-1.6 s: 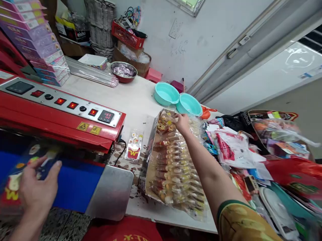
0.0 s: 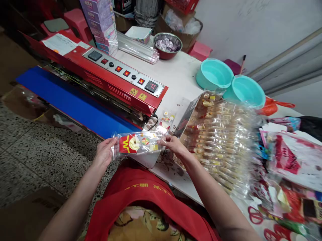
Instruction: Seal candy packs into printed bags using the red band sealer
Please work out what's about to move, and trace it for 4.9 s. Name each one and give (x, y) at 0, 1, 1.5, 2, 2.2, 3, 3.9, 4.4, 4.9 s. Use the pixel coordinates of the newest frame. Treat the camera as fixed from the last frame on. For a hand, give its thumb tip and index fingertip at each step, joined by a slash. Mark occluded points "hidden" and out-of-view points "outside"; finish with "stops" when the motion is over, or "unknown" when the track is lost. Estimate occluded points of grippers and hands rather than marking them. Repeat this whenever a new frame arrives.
clear candy bag with red fries print: (138, 143) (132, 145) (131, 140) (133, 141) (134, 141) (142, 142) (144, 146) (141, 146) (140, 145)
left hand: (120, 138)/(117, 139) (137, 150)/(136, 139) (137, 148)/(135, 138) (136, 148)/(135, 137) (136, 149)/(134, 137) (136, 143)/(144, 137) (149, 138)/(149, 138) (148, 132)/(146, 123) (145, 123)/(142, 125)
right hand: (157, 141)/(163, 144) (146, 139)/(145, 138) (140, 140)/(140, 140) (140, 139)/(140, 140) (146, 137)/(146, 136) (154, 140)/(163, 131) (149, 142)/(155, 134) (152, 138)/(154, 140) (150, 133)/(152, 134)

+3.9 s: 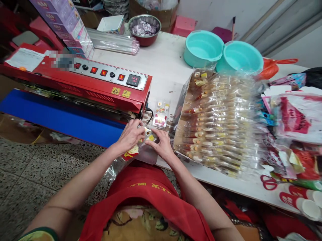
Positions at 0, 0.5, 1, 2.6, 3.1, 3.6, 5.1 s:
clear candy bag with red fries print: (135, 147) (131, 149) (129, 149) hidden (0, 98) hidden hidden
clear candy bag with red fries print: hidden hidden hidden (239, 46) (153, 138) (143, 140) (136, 152)
left hand: (143, 135)/(144, 135) (141, 129)/(138, 121) (136, 121)/(133, 124) unknown
right hand: (145, 140)/(150, 129) (145, 135)/(149, 137) (143, 131)/(146, 130) (289, 22)/(287, 30) (170, 124)/(177, 118) (162, 125)/(165, 122) (145, 130)/(148, 129)

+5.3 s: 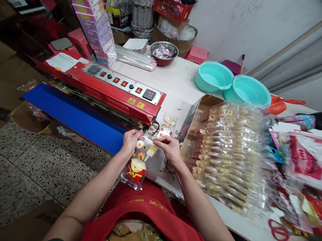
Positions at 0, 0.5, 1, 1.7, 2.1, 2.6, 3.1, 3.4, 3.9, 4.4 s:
clear candy bag with red fries print: (139, 161) (130, 151) (96, 128) hidden hidden hidden hidden hidden hidden hidden
clear candy bag with red fries print: hidden hidden (228, 125) (232, 122) (280, 127) (168, 154) (149, 163) (146, 161) (130, 146) hidden
left hand: (145, 129)/(142, 134) (132, 131)/(129, 128) (118, 124)/(110, 118) (139, 140)/(138, 139) (185, 143)/(185, 122) (156, 161)/(157, 147) (149, 136)/(148, 133) (148, 132)/(144, 134) (131, 128)/(127, 125) unknown
right hand: (153, 141)/(156, 140) (149, 126)/(153, 128) (216, 127)/(216, 124) (221, 127)/(223, 123) (247, 118)/(253, 113) (187, 143)/(188, 134) (160, 141)/(162, 140) (156, 140)/(159, 139) (151, 126)/(157, 127) (198, 197)/(206, 194)

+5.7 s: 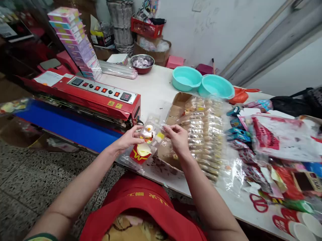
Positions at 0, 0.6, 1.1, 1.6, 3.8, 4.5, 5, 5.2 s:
clear candy bag with red fries print: (145, 144) (121, 145) (116, 147) (115, 148) (90, 134) (57, 119) (21, 102) (21, 102)
clear candy bag with red fries print: hidden hidden hidden hidden (197, 148) (216, 145) (120, 139) (113, 136)
left hand: (146, 142)/(145, 128) (129, 144)/(128, 136) (133, 144)/(134, 145) (133, 146)/(132, 143) (118, 127)/(111, 119) (183, 131)/(178, 129) (137, 128)/(134, 129) (126, 129)/(123, 129)
right hand: (164, 126)/(167, 131) (138, 139)/(139, 140) (133, 146)/(135, 143) (138, 141)/(138, 143) (181, 158)/(186, 153) (200, 139)/(204, 142) (143, 132)/(147, 132) (133, 128)/(139, 129)

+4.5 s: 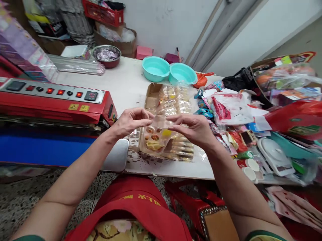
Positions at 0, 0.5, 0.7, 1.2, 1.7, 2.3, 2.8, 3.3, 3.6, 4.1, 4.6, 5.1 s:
clear candy bag with red fries print: (157, 136) (66, 152) (69, 148) (66, 148) (26, 153) outside outside outside outside outside hidden hidden
clear candy bag with red fries print: hidden hidden hidden hidden (170, 139) (127, 139) (116, 141) (114, 154) (113, 159) (109, 162) (96, 153) (40, 158)
left hand: (152, 123)/(149, 121) (111, 129)/(108, 130) (100, 132)/(97, 133) (66, 134)/(55, 134) (160, 136)/(164, 136) (122, 119)/(121, 116) (115, 136)/(108, 125) (117, 146)/(110, 136) (114, 143)/(106, 135) (104, 133)/(103, 136) (94, 133)/(89, 133) (59, 131)/(50, 130)
right hand: (168, 127)/(172, 128) (117, 132)/(122, 131) (108, 130)/(115, 129) (131, 136)/(134, 133) (172, 143)/(177, 136) (134, 117)/(138, 118) (118, 113)/(126, 117) (120, 129)/(126, 132) (119, 133)/(125, 136) (112, 135)/(119, 135) (104, 125)/(111, 126) (153, 128)/(157, 125)

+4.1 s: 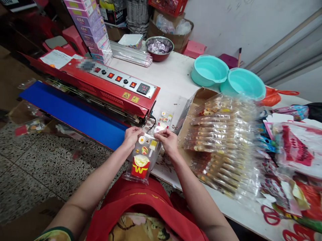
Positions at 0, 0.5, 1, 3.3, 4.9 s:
clear candy bag with red fries print: (143, 158) (132, 144) (93, 133) hidden hidden
left hand: (144, 128)/(141, 130) (135, 124)/(129, 122) (110, 114)/(104, 110) (120, 116)/(115, 115) unknown
right hand: (154, 133)/(158, 135) (146, 120)/(151, 122) (206, 144)/(209, 141) (144, 126)/(151, 125) (83, 150)/(81, 149)

